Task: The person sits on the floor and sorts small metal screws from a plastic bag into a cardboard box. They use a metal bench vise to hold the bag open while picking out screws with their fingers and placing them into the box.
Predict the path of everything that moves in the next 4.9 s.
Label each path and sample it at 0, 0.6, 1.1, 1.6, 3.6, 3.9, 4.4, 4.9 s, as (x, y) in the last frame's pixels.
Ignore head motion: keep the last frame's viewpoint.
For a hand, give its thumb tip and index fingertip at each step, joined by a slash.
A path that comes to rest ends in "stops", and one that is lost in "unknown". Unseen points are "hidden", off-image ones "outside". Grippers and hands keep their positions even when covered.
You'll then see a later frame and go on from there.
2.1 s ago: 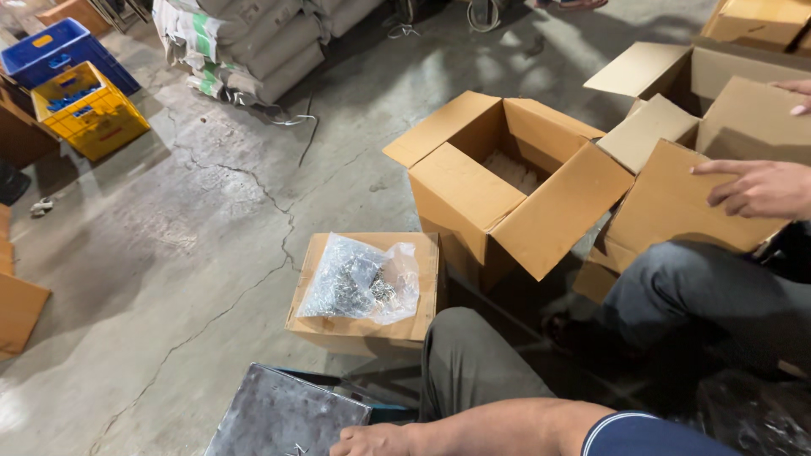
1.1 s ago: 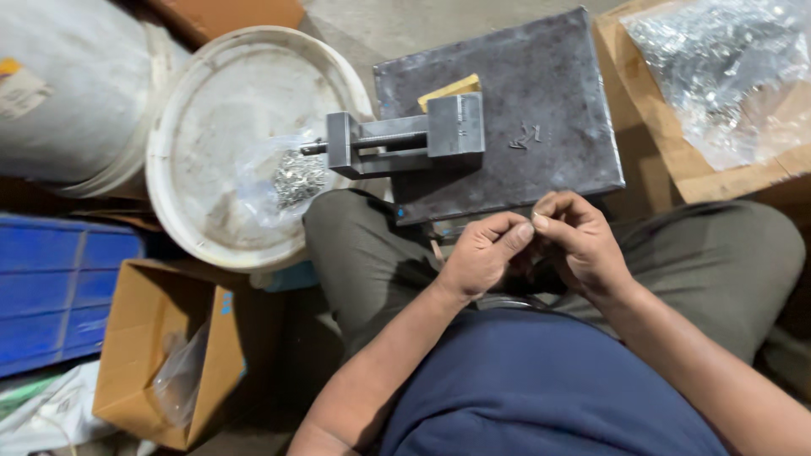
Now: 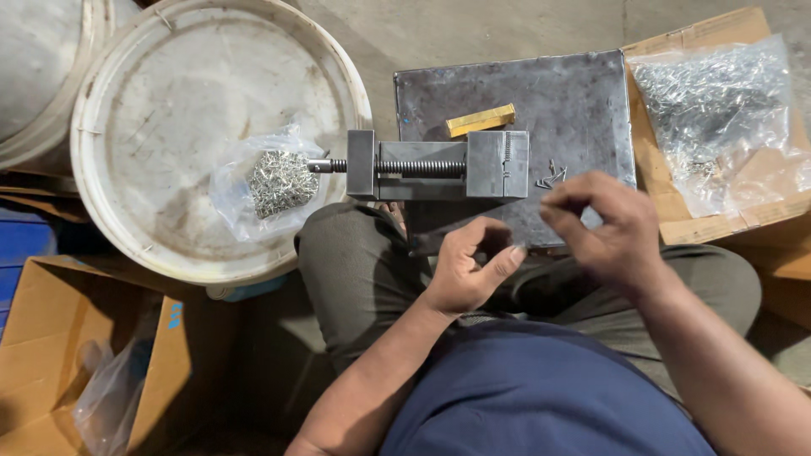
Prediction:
small metal pin: (541, 206) (500, 178) hidden hidden hidden hidden hidden hidden
small metal pin: hidden hidden hidden (561, 174) hidden (527, 200) (494, 169) hidden
left hand: (518, 251)/(514, 242) (519, 246)/(508, 209) (524, 249)/(512, 230) (527, 249)/(517, 228) (475, 205)/(472, 220) (498, 234)/(505, 225) (509, 235)/(510, 202) (506, 232)/(503, 216)
right hand: (543, 214)/(548, 205) (510, 186)/(511, 174) (579, 180)/(581, 170) (563, 184)/(572, 167) (485, 235)/(487, 222) (534, 198)/(539, 189) (503, 179)/(505, 167) (573, 147)/(574, 135)

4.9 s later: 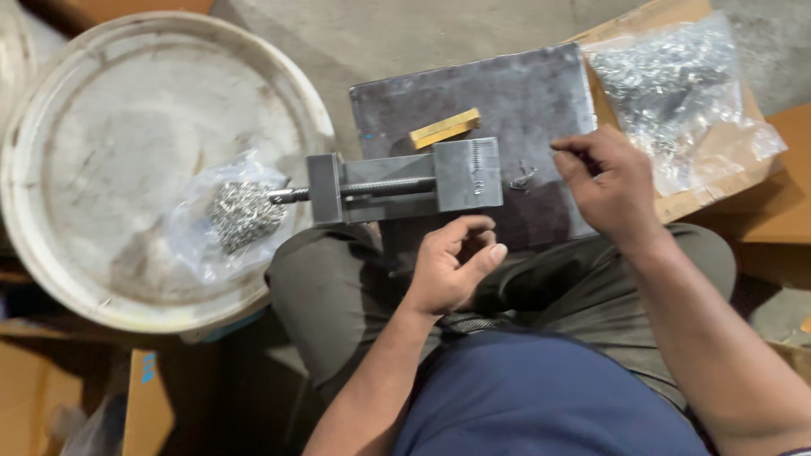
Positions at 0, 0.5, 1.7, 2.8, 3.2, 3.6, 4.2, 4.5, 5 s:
small metal pin: hidden (533, 165) (503, 235) (499, 239) (504, 186) (481, 178) hidden hidden hidden
small metal pin: hidden hidden hidden hidden hidden hidden hidden (529, 188) (505, 193)
left hand: (500, 250)/(495, 232) (506, 250)/(498, 238) (504, 242)/(506, 247) (495, 244)/(496, 260) (487, 234)/(494, 224) (494, 240)/(496, 224) (491, 242)/(493, 228) (490, 247)/(489, 237) (493, 249)/(491, 237)
right hand: (558, 153)/(557, 140) (536, 169)/(542, 157) (513, 240)/(513, 228) (509, 243)/(509, 234) (512, 193)/(514, 185) (494, 184)/(496, 175) (546, 164)/(545, 151) (541, 191)/(543, 180) (512, 202)/(510, 192)

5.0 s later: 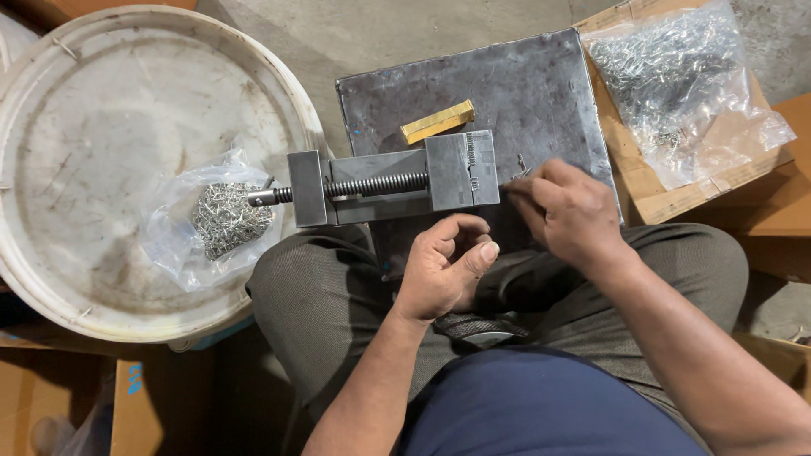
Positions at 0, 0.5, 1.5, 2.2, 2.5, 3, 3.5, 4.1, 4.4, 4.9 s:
threaded vise screw with handle: (337, 189) (337, 189) (337, 189) (337, 189) (337, 189) (345, 177) (359, 183) (346, 195) stops
small metal pin: (504, 189) (513, 201) (507, 240) (481, 181) (481, 178) hidden hidden (583, 228) (578, 226) (574, 223)
left hand: (493, 250)/(490, 236) (492, 249)/(490, 238) (513, 253)/(508, 253) (502, 236)/(502, 221) (503, 235)/(502, 220) (287, 194)/(240, 172) (282, 148)/(299, 147) (281, 190)/(285, 175) (290, 191)/(269, 180) (287, 212)/(252, 200)
right hand: (513, 198)/(510, 187) (521, 211)/(517, 197) (520, 244)/(520, 235) (491, 188)/(495, 178) (489, 182)/(495, 175) (564, 174)/(562, 176) (557, 178)/(557, 175) (582, 208)/(580, 199) (578, 208)/(576, 198) (573, 205)/(573, 198)

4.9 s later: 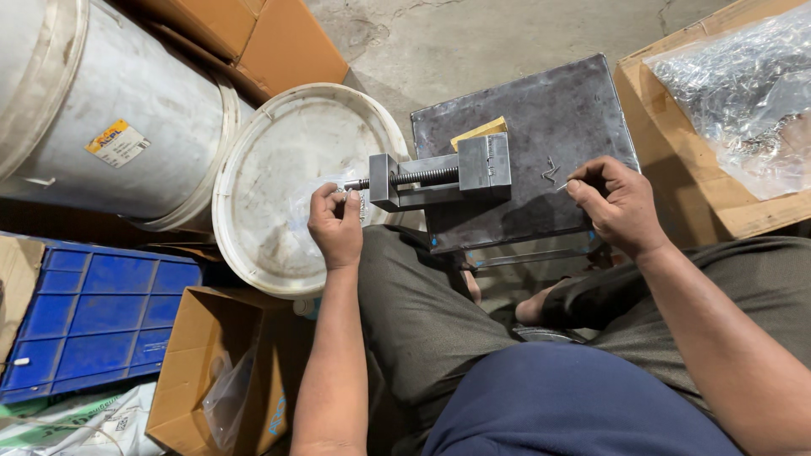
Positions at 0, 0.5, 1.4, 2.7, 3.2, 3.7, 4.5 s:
threaded vise screw with handle: (400, 179) (401, 178) (402, 179) (381, 168) stops
small metal pin: (561, 186) (558, 186) (558, 188) (490, 173) (485, 168) (485, 163) (485, 160)
left hand: (357, 180)/(338, 173) (346, 163)/(344, 168) (347, 156)/(361, 166) (543, 259)/(543, 253) (526, 244)/(544, 238) (528, 237)/(547, 232) (531, 233)/(540, 237)
right hand: (553, 168)/(557, 164) (551, 170)/(554, 165) (553, 172)/(556, 167) (500, 175)/(502, 165) (493, 168)/(498, 161) (492, 165)/(498, 158) (491, 159)/(496, 155)

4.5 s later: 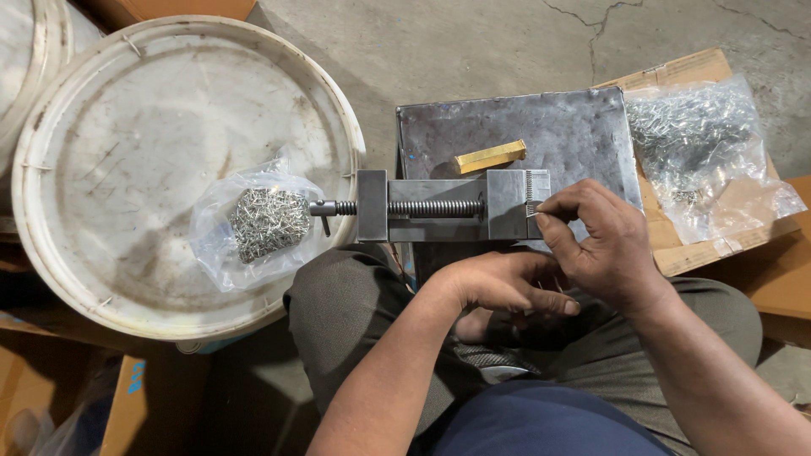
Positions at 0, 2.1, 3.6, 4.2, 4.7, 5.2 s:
small metal pin: hidden hidden (571, 272) (543, 216) hidden hidden
left hand: (575, 311)/(562, 302) (583, 302)/(580, 297) (574, 288)/(582, 288) (589, 300)/(583, 279) (582, 303)/(578, 285) (577, 312)/(569, 309)
right hand: (543, 216)/(548, 211) (560, 225)/(574, 229) (582, 274)/(584, 265) (552, 220)/(556, 211) (604, 194)/(604, 184) (558, 231)/(561, 221)

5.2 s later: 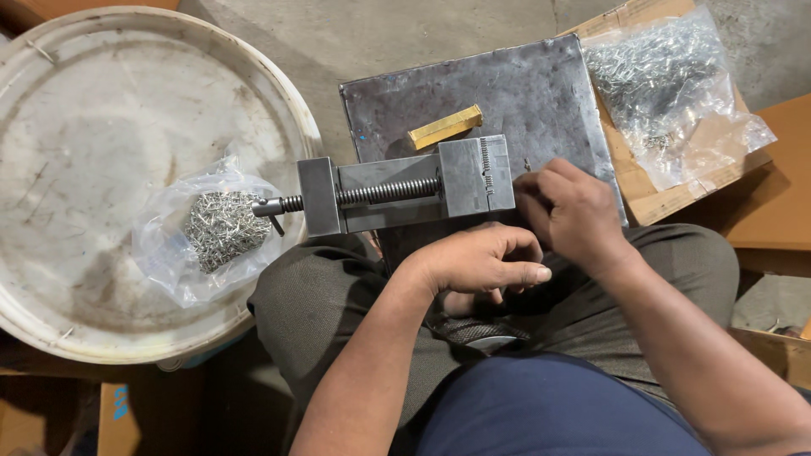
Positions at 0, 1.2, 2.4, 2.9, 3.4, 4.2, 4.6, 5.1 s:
small metal pin: hidden (525, 213) (547, 231) (499, 179) hidden hidden hidden hidden
small metal pin: hidden hidden hidden hidden hidden hidden (524, 193) (536, 234)
left hand: (545, 275)/(539, 271) (530, 316)/(524, 290) (546, 247)/(544, 257) (554, 262)/(548, 241) (553, 265)/(545, 243) (546, 270)/(541, 263) (545, 274)/(538, 269) (539, 275)/(536, 268)
right hand: (520, 194)/(523, 184) (535, 219)/(535, 205) (551, 226)/(555, 217) (511, 184)/(517, 174) (537, 168)/(539, 159) (530, 184)/(538, 173) (530, 209)/(531, 187) (552, 258)/(544, 243)

